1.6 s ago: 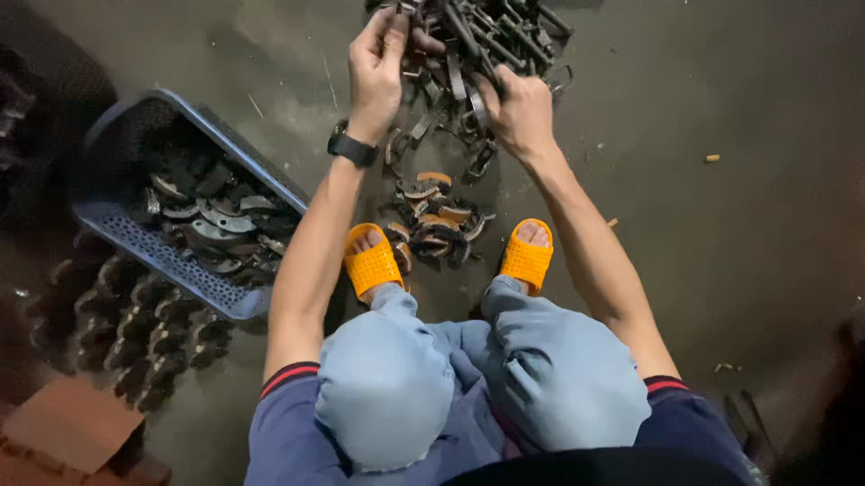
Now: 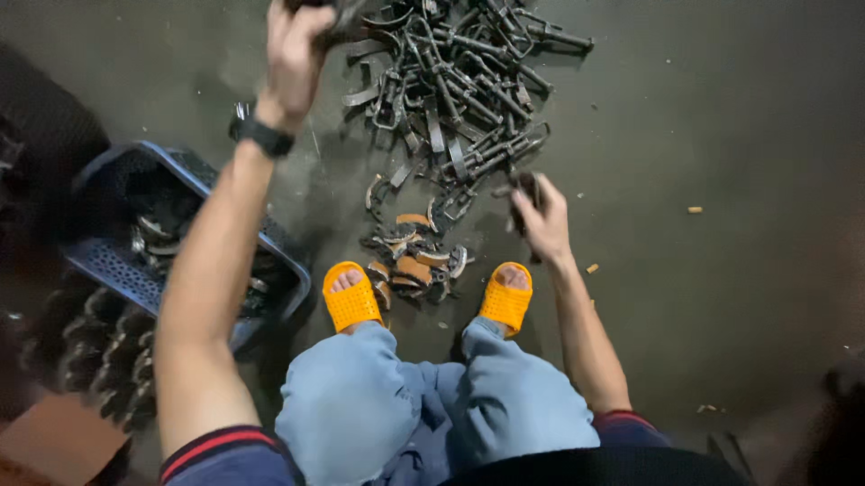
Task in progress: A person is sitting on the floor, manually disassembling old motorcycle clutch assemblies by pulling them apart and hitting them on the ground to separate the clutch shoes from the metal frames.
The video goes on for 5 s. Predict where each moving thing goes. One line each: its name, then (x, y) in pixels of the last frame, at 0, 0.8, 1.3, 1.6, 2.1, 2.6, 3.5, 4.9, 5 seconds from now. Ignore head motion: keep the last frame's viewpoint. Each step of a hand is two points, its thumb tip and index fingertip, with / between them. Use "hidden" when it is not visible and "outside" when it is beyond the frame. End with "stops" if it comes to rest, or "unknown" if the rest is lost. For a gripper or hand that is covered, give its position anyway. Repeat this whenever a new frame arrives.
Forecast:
metal clamp tool: (528, 209) (477, 169) (472, 140) (456, 166) (532, 120) (504, 149) (499, 124) (524, 235) (525, 235)
clutch shoe assembly: (331, 14) (383, 200) (353, 166) (374, 169) (401, 87) (389, 73) hidden hidden hidden
left hand: (323, 34)/(324, 38) (405, 262)/(395, 204) (334, 159)/(360, 164) (373, 163)/(371, 179) (421, 100)/(403, 91) (411, 89)/(383, 90) unknown
right hand: (514, 196)/(513, 192) (455, 176)/(461, 180) (455, 139)/(456, 134) (473, 162)/(429, 147) (526, 90)/(508, 109) (503, 179)/(508, 177) (489, 135)/(492, 143) (516, 225)/(512, 216) (514, 219)/(518, 211)

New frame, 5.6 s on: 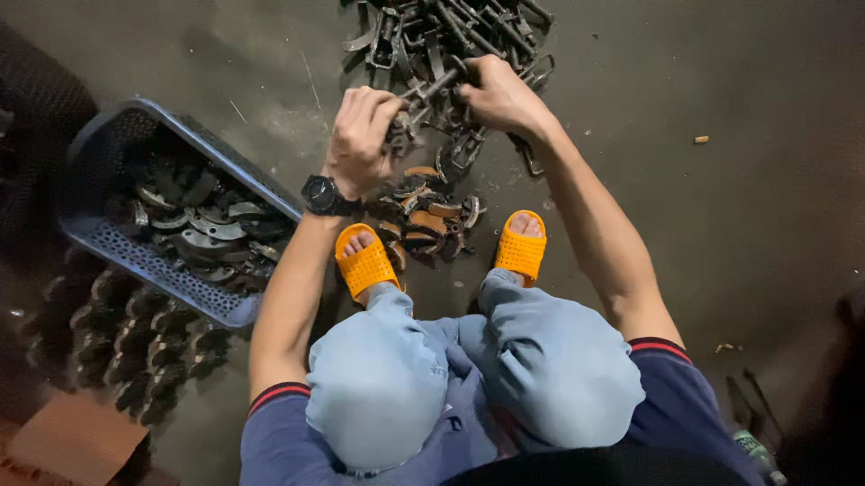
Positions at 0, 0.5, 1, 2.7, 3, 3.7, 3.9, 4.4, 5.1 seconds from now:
metal clamp tool: (480, 89) (483, 95) (491, 122) hidden hidden (491, 91) (465, 71) (468, 97) (481, 116)
clutch shoe assembly: (406, 115) (401, 87) (403, 105) (430, 204) hidden hidden hidden hidden hidden
clutch shoe assembly: hidden hidden hidden hidden outside (340, 117) (363, 138) (385, 135) (393, 117)
left hand: (424, 145)/(401, 106) (412, 86)/(396, 64) (419, 112)/(392, 132) (436, 232)/(429, 205) (442, 204)/(431, 169) (354, 110)/(351, 110) (380, 137)/(371, 130) (392, 154)/(388, 135) (397, 107)/(388, 135)
right hand: (466, 93)/(464, 100) (471, 93)/(466, 93) (493, 130)/(452, 102) unknown

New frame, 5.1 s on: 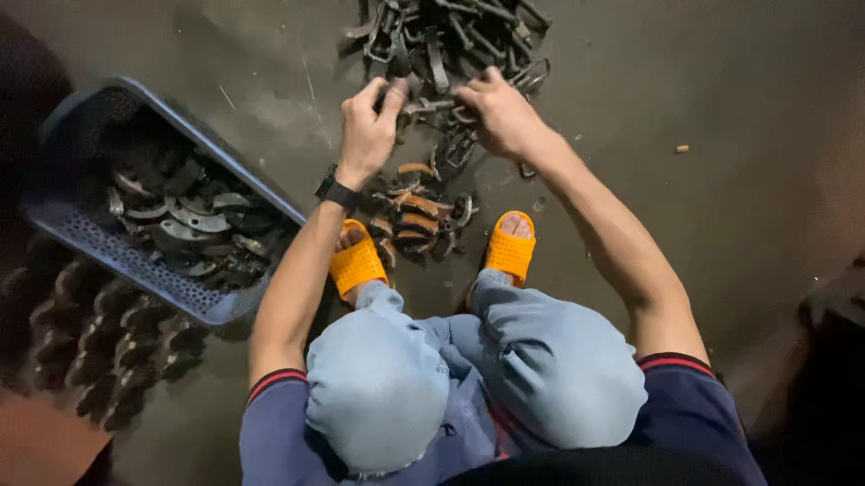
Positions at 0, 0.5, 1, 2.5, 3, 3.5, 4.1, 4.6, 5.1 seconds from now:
metal clamp tool: (480, 108) (509, 1) outside hidden hidden hidden (479, 97) (474, 100) (480, 121)
clutch shoe assembly: (396, 100) outside outside (414, 198) hidden hidden hidden hidden hidden
clutch shoe assembly: hidden hidden hidden hidden hidden outside (350, 119) (400, 125) (404, 135)
left hand: (401, 90)/(390, 119) outside/(384, 1) outside (414, 228)/(419, 221) (400, 245)/(395, 238) (386, 101)/(408, 64) (372, 124)/(354, 110) (412, 145)/(406, 129) (421, 154)/(417, 142)
right hand: (485, 121)/(461, 110) outside (510, 21)/(524, 51) unknown

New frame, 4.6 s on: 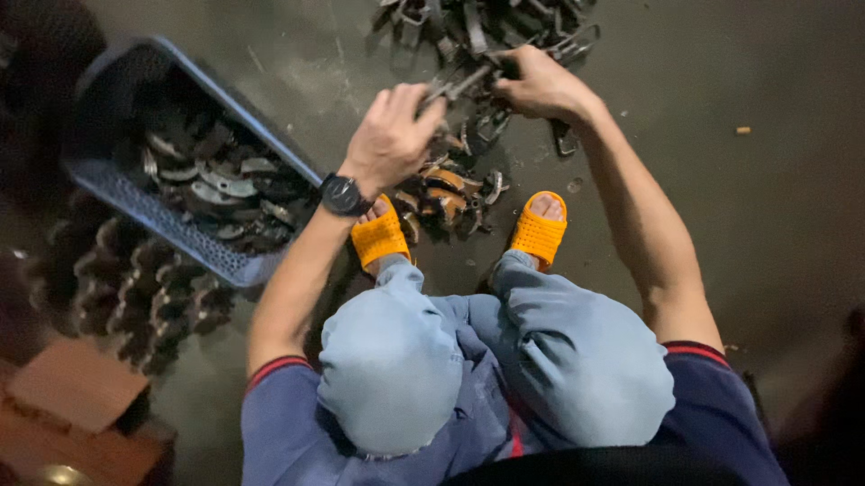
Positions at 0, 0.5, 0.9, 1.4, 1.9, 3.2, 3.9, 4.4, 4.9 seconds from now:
metal clamp tool: (514, 74) (519, 98) (525, 91) (525, 77) outside outside (587, 126) (540, 179) (561, 83)
clutch shoe assembly: (432, 101) (435, 112) (428, 116) (443, 71) outside outside (411, 124) hidden hidden
left hand: (443, 123)/(438, 105) (452, 134)/(449, 120) (415, 84)/(453, 109) (470, 74)/(452, 88) outside outside (416, 123)/(407, 110) unknown
right hand: (505, 92)/(486, 90) (503, 107)/(493, 108) (523, 83)/(524, 59) (521, 102)/(517, 76) outside outside (602, 97)/(587, 99) (542, 164)/(531, 161) (540, 65)/(531, 64)

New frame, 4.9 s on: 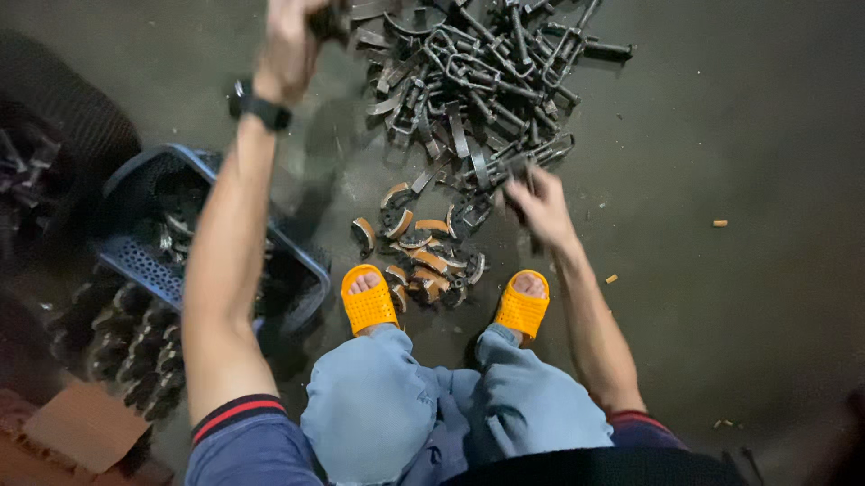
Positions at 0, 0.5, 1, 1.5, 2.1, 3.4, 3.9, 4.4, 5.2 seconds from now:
metal clamp tool: (527, 203) (471, 148) (471, 172) (523, 167) (524, 140) (492, 139) (479, 125) (456, 127) (480, 127)
clutch shoe assembly: hidden (390, 196) (390, 190) (382, 185) (426, 147) (408, 100) (421, 109) (409, 102) (391, 108)
right hand: (507, 188)/(502, 183) (455, 160)/(454, 162) (459, 179)/(458, 160) (520, 168)/(507, 144) (513, 143)/(521, 111) (488, 151)/(490, 152) (473, 150)/(477, 158) (449, 155)/(467, 160) (481, 146)/(504, 168)

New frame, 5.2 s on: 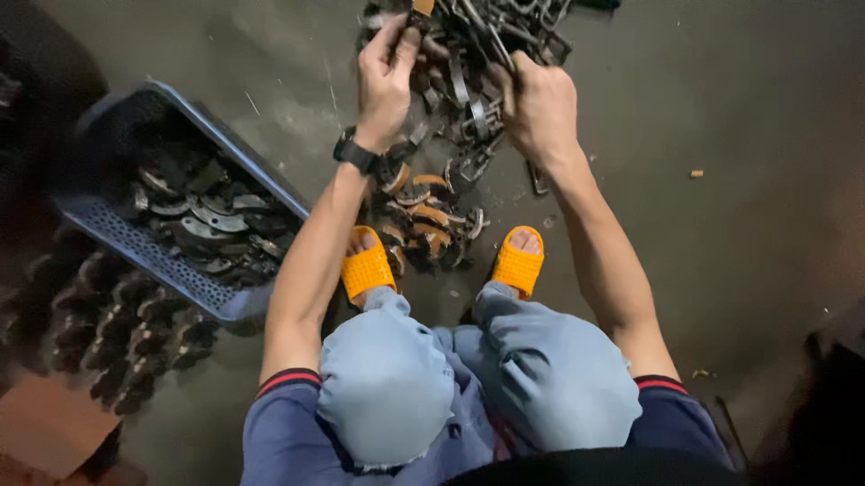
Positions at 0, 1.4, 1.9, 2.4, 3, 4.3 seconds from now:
metal clamp tool: (497, 51) (535, 171) (495, 118) (530, 89) (543, 134) (520, 90)
clutch shoe assembly: hidden hidden hidden (387, 38) (377, 143) (440, 120)
right hand: (498, 73)/(521, 95) (524, 176)/(525, 162) (485, 134)/(513, 98) (512, 100)/(546, 77) (547, 148)/(548, 134) (516, 87)/(522, 62)

